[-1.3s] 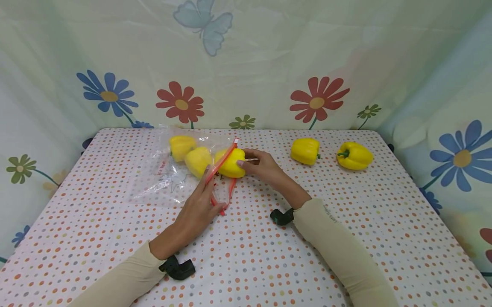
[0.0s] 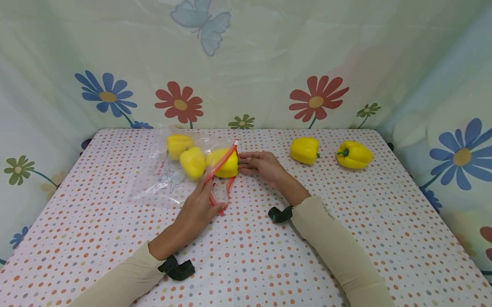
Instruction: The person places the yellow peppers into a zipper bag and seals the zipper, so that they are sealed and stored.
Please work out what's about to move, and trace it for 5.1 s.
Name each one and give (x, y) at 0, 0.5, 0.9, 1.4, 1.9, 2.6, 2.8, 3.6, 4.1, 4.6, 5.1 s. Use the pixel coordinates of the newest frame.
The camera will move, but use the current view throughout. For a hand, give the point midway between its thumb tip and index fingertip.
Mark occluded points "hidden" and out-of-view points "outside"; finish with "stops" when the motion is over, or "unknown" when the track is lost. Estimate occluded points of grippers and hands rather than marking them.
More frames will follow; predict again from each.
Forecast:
yellow bell pepper: (223, 163) (217, 163) (215, 163) (211, 163) stops
right hand: (253, 157) (248, 156) (247, 156) (243, 157) (242, 157) (255, 150) (263, 148) (296, 137) (323, 123) (331, 127) (326, 137)

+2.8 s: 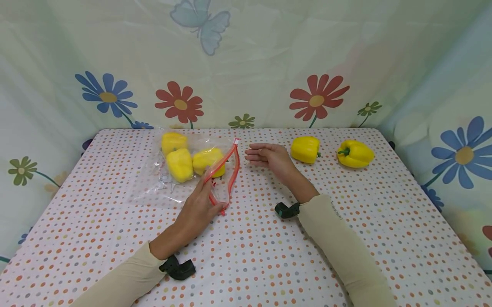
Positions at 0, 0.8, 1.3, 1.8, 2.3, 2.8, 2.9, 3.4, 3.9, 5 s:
yellow bell pepper: (305, 149) (305, 149) (305, 149) (305, 149) (305, 150) (305, 150) (305, 151) (304, 150) (291, 151) (250, 164)
right hand: (264, 147) (297, 136) (324, 122) (332, 126) (327, 136) (327, 140) (326, 141) (325, 140) (311, 140) (269, 154)

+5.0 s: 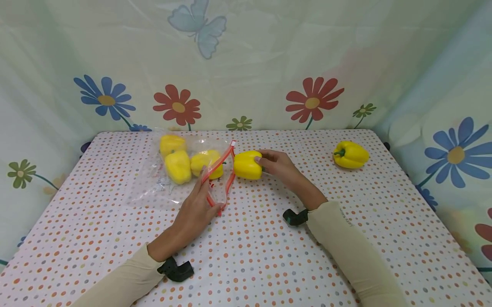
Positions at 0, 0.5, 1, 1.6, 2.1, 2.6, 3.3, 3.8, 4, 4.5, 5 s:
yellow bell pepper: (248, 165) (237, 167) (234, 171) (230, 175) (231, 177) (236, 165) (227, 168) (231, 165) (231, 163) (227, 163) (223, 163)
right hand: (266, 155) (255, 157) (251, 160) (247, 165) (248, 166) (254, 156) (244, 158) (250, 155) stops

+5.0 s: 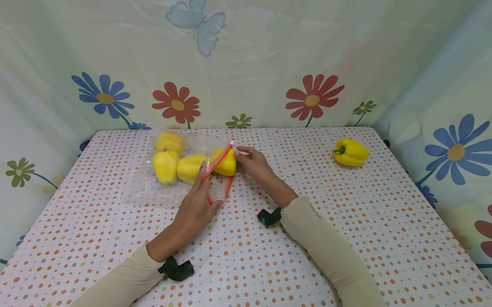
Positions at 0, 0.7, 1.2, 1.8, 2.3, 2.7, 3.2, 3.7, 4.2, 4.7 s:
yellow bell pepper: (223, 161) (216, 160) (214, 158) (210, 156) stops
right hand: (247, 151) (242, 155) (242, 153) (239, 152) (237, 153) (238, 154) (251, 151) (277, 145) (306, 137) (333, 130)

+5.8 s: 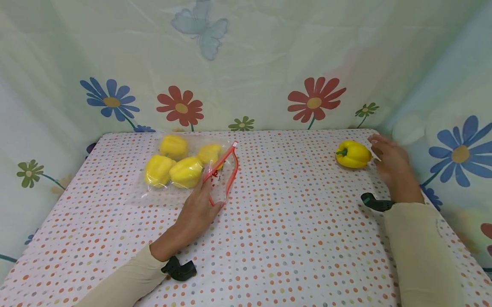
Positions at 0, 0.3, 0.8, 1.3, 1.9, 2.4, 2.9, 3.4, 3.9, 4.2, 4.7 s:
yellow bell pepper: (354, 155) (354, 155) (351, 154) (349, 153) (337, 150) (314, 151) (296, 152) (278, 156) (262, 161) (256, 163) (246, 168)
right hand: (380, 135) (375, 143) (372, 144) (372, 146) (360, 142) (335, 143) (316, 144) (297, 148) (279, 152) (273, 154) (263, 158)

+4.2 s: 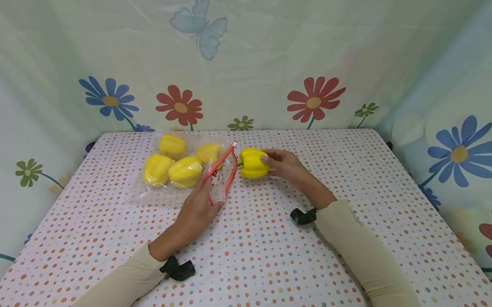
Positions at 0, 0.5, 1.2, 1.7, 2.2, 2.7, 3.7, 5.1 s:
yellow bell pepper: (254, 163) (245, 168) (236, 167) (227, 166) (223, 166) (221, 168) (217, 169) (208, 170)
right hand: (272, 154) (262, 158) (251, 158) (245, 158) (242, 158) (250, 159) (248, 159) (240, 162)

